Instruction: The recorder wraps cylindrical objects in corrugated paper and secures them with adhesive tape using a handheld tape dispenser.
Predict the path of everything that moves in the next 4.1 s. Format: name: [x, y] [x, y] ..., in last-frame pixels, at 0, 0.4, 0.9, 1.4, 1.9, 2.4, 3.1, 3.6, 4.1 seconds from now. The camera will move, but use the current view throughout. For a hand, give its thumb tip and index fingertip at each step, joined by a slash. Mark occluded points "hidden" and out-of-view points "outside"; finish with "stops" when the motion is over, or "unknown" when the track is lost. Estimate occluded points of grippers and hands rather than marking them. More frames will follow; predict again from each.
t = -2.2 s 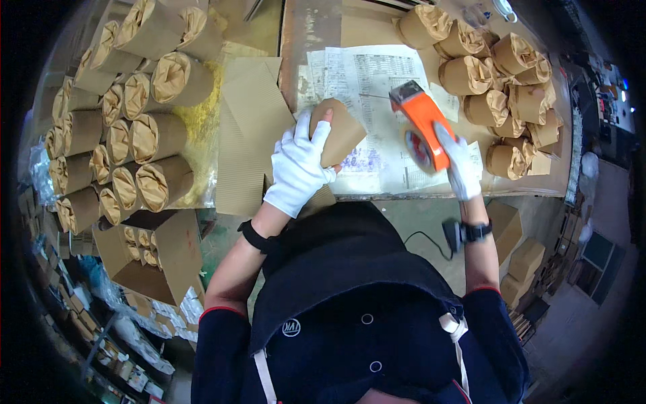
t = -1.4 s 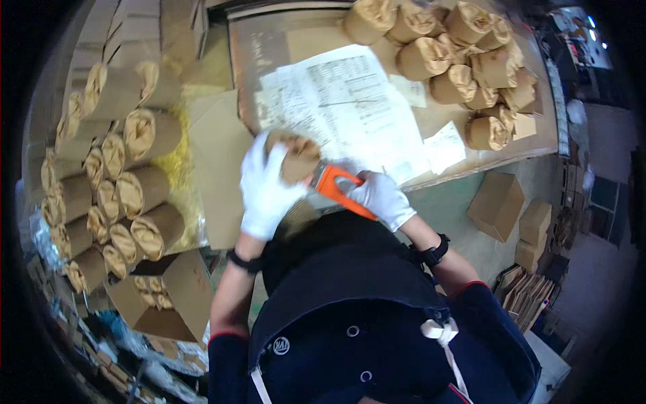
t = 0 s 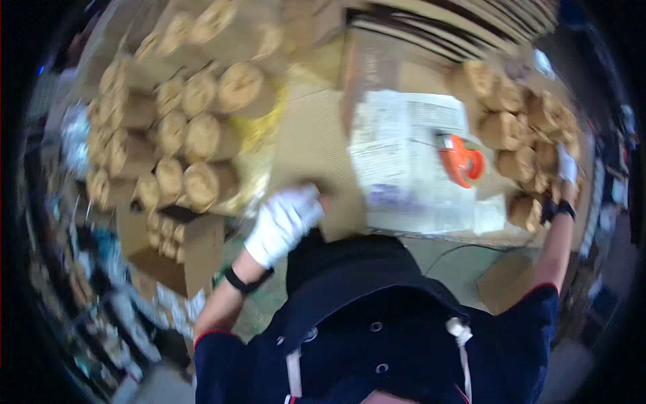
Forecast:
orange tape dispenser: [460, 161] [460, 161] [460, 161] [460, 161] [460, 161] [459, 146] [406, 199] [414, 214] [434, 140]
brown paper-wrapped cylinder: [549, 157] [572, 175] [541, 200] [381, 182] [382, 150] [417, 180] [440, 182] [456, 203] [365, 224]
corrugated paper sheet: [318, 157] [327, 180] [372, 167] [369, 130] [362, 139] hidden hidden hidden hidden
left hand: [291, 212]/[305, 200] [320, 225]/[333, 211] [347, 223]/[364, 214] [361, 200]/[359, 183] [350, 140]/[341, 117] [377, 201]/[378, 179] [374, 200]/[388, 152] [381, 210]/[385, 170] [339, 209]/[335, 185]
right hand: [543, 148]/[541, 136] [550, 142]/[545, 148] [505, 168]/[491, 160] [377, 153]/[389, 159] [380, 126]/[388, 129] [429, 146]/[436, 154] [413, 203]/[413, 216] [418, 204]/[425, 221] [425, 149]/[438, 149]

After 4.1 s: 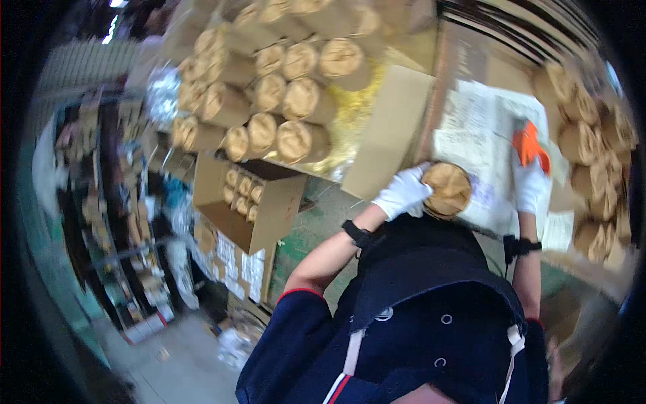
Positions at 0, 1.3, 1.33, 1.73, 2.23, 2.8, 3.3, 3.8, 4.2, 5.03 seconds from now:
orange tape dispenser: [529, 147] [524, 146] [523, 144] [521, 141] [549, 195] stops
brown paper-wrapped cylinder: [445, 190] [236, 142] stops
brown paper-wrapped cylinder: [593, 240] [593, 240] [593, 240] [593, 240] [593, 240] [590, 240] [582, 239] [581, 240] [580, 243] [577, 236]
corrugated paper sheet: [389, 133] [389, 133] [389, 133] [389, 133] [389, 133] [389, 133] [389, 133] [389, 133] [389, 133] [390, 119]
left hand: [428, 187]/[430, 165] [376, 164]/[365, 131] [376, 164]/[365, 131] [394, 277]/[431, 273] outside [481, 391]/[507, 388] [487, 396]/[526, 385] [441, 242]/[452, 194] [383, 192]/[366, 150] [378, 182]/[362, 144]
right hand: [519, 154]/[532, 158] [508, 157]/[520, 161] [506, 155]/[518, 158] [506, 152]/[517, 156] [555, 206]/[562, 213] [590, 223]/[589, 236] [581, 223]/[580, 235] [581, 222]/[577, 236] [582, 224]/[578, 237] [597, 249]/[598, 234]

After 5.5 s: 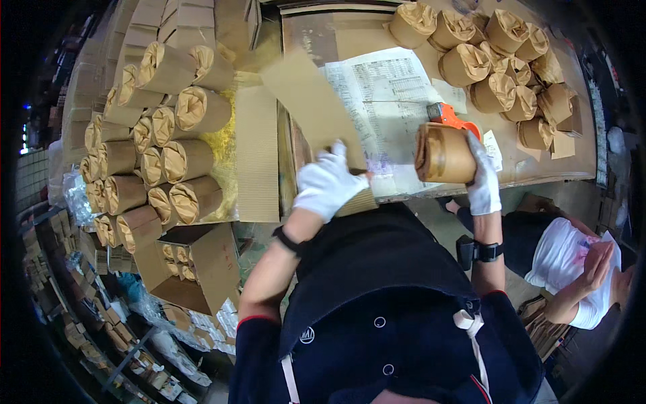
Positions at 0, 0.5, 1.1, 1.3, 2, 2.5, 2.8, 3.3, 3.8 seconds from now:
orange tape dispenser: [452, 121] [452, 121] [452, 121] [452, 121] [452, 121] [452, 121] [452, 121] [449, 128] [383, 154]
brown paper-wrapped cylinder: [446, 154] [352, 160] [339, 133] [334, 137] [342, 132] [344, 132] [364, 133] [379, 138] [360, 125]
corrugated paper sheet: [318, 121] [333, 113] [332, 115] [331, 133] [346, 129] hidden hidden hidden hidden
left hand: [364, 177]/[334, 153] [334, 210]/[348, 198] [312, 122]/[299, 111] [313, 127]/[301, 116] [334, 120]/[327, 113] [346, 139]/[341, 112] [365, 172]/[345, 118] [376, 167]/[354, 125] [360, 161]/[352, 115]
right hand: [471, 139]/[461, 132] [360, 137]/[351, 139] [359, 90]/[352, 88] [359, 104]/[350, 99] [355, 103]/[356, 104] [355, 104]/[357, 125] [372, 123]/[382, 148] [439, 146]/[464, 142] [392, 154]/[401, 172]

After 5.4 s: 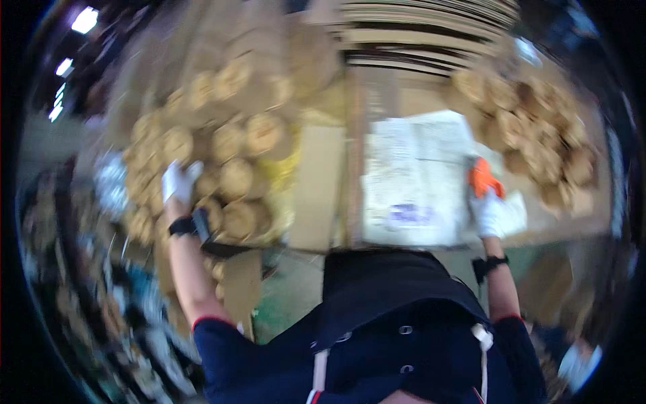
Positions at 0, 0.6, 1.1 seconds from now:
orange tape dispenser: [485, 180] [479, 204] [479, 204]
brown paper-wrapped cylinder: [177, 187] [189, 148] [189, 148]
brown paper-wrapped cylinder: [525, 159] [523, 153] [528, 172]
left hand: [193, 164]/[185, 165] [321, 247]/[294, 220] [309, 243]/[283, 214]
right hand: [470, 191]/[481, 193] [519, 155]/[527, 162] [543, 163]/[535, 161]

